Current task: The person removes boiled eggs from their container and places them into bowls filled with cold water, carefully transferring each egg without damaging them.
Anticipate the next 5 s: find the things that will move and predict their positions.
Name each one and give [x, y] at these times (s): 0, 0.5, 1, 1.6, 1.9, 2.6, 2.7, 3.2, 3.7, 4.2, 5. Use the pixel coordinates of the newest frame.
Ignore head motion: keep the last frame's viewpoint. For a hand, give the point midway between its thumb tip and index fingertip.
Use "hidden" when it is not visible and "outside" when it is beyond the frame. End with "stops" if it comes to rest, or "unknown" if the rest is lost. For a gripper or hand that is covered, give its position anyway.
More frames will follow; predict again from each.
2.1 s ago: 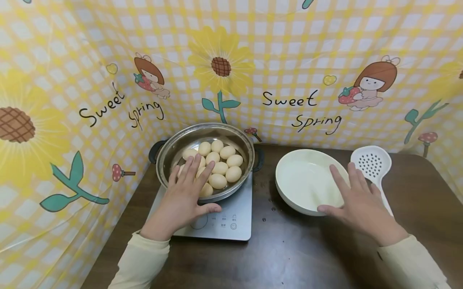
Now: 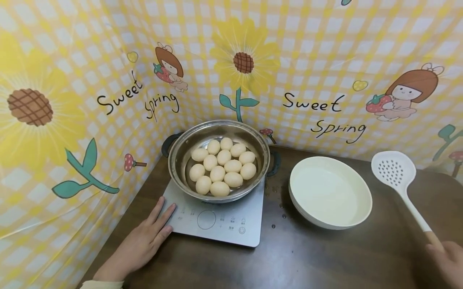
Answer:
white slotted spoon with wooden grip: hidden [390, 194] [327, 174] [277, 165] [275, 172] [270, 176] [270, 176] [267, 174] [262, 172] [259, 171] [322, 160]
pale boiled egg: [233, 180] [233, 180] [233, 180] [233, 180] [235, 185] [230, 192] [228, 193] [227, 191] [224, 190] [215, 179] [277, 152]

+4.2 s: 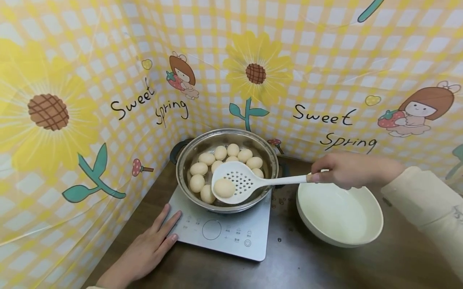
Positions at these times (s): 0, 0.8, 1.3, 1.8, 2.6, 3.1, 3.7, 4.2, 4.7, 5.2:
white slotted spoon with wooden grip: [269, 182] [333, 173] [352, 189] [369, 204] [376, 180] [376, 180] [350, 162] [299, 166] [284, 173] [280, 178]
pale boiled egg: [224, 188] [288, 163] [306, 177] [326, 192] [315, 206] stops
pale boiled egg: [257, 173] [257, 173] [257, 173] [257, 173] [257, 173] [257, 173] [257, 173] [257, 173] [259, 193] [250, 196]
right hand: [305, 182] [381, 183] unknown

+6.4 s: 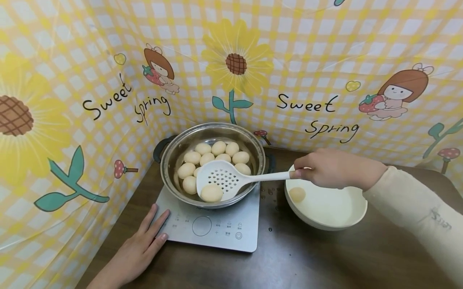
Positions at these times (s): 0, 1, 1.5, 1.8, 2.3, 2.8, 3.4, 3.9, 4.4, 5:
white slotted spoon with wooden grip: [255, 178] [290, 167] [344, 171] [357, 181] [357, 181] [361, 168] [356, 156] [287, 149] [257, 162] [254, 174]
pale boiled egg: [211, 193] [244, 162] [298, 160] [314, 169] [317, 180] [315, 195] stops
pale boiled egg: [225, 179] [225, 179] [225, 179] [225, 179] [225, 179] [225, 179] [225, 179] [225, 179] [225, 179] [216, 197]
right hand: [287, 178] [334, 171] [391, 182] [397, 193] [393, 195] [402, 186] [401, 178] [331, 171] [292, 174] [292, 182]

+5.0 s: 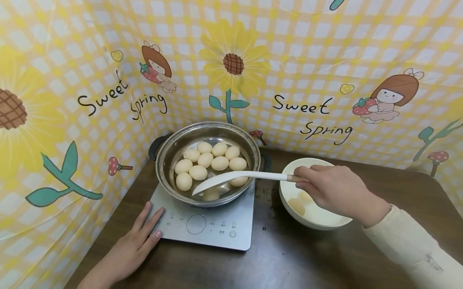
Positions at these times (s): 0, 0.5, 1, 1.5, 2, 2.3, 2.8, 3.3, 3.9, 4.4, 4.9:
white slotted spoon with wooden grip: [250, 173] [251, 177] [246, 178] [244, 180] [257, 172] [280, 167] [327, 172] [343, 183] [345, 170] [339, 160] [284, 156]
pale boiled egg: [211, 194] [214, 193] [210, 191] [206, 189] [219, 173] [242, 164] [290, 163] [308, 181] [338, 210] stops
right hand: [287, 181] [291, 187] [282, 187] [281, 188] [295, 182] [320, 179] [370, 192] [379, 202] [383, 195] [382, 187] [325, 179]

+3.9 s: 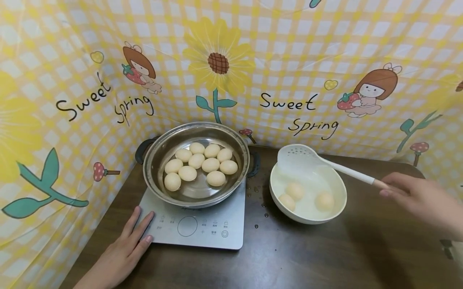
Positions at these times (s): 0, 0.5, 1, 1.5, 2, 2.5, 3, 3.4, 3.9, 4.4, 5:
white slotted spoon with wooden grip: [332, 165] [325, 155] [271, 154] [244, 162] [243, 173] [240, 175] [236, 180] [234, 180] [236, 180] [255, 172] [284, 170]
pale boiled egg: [216, 178] [216, 178] [216, 178] [216, 178] [203, 194] [197, 196] [190, 195] [187, 194] [189, 191] [208, 175] [242, 165]
right hand: [368, 187] [367, 180] [312, 174] [280, 174] [282, 183] [279, 185] [272, 185] [270, 184] [276, 184] [294, 179] [321, 180]

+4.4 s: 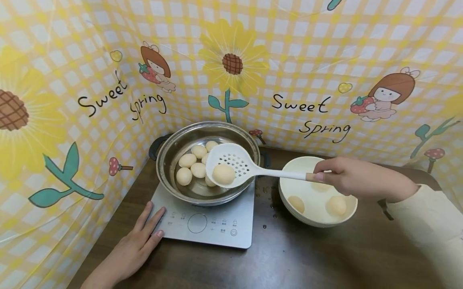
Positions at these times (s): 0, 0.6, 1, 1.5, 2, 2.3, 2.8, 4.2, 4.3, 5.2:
white slotted spoon with wooden grip: [266, 173] [295, 171] [308, 171] [329, 176] [339, 188] [337, 197] [339, 195] [307, 150] [295, 149] [262, 172]
pale boiled egg: [224, 173] [254, 164] [267, 160] [294, 160] [299, 176] [299, 182] [299, 184] [293, 185] stops
pale boiled egg: [240, 171] [240, 171] [240, 171] [240, 171] [240, 171] [240, 171] [240, 171] [240, 171] [240, 171] [231, 187]
right hand: [306, 180] [333, 183] [345, 184] [369, 190] [376, 205] [375, 212] [375, 215] [345, 181] [332, 179] [301, 184]

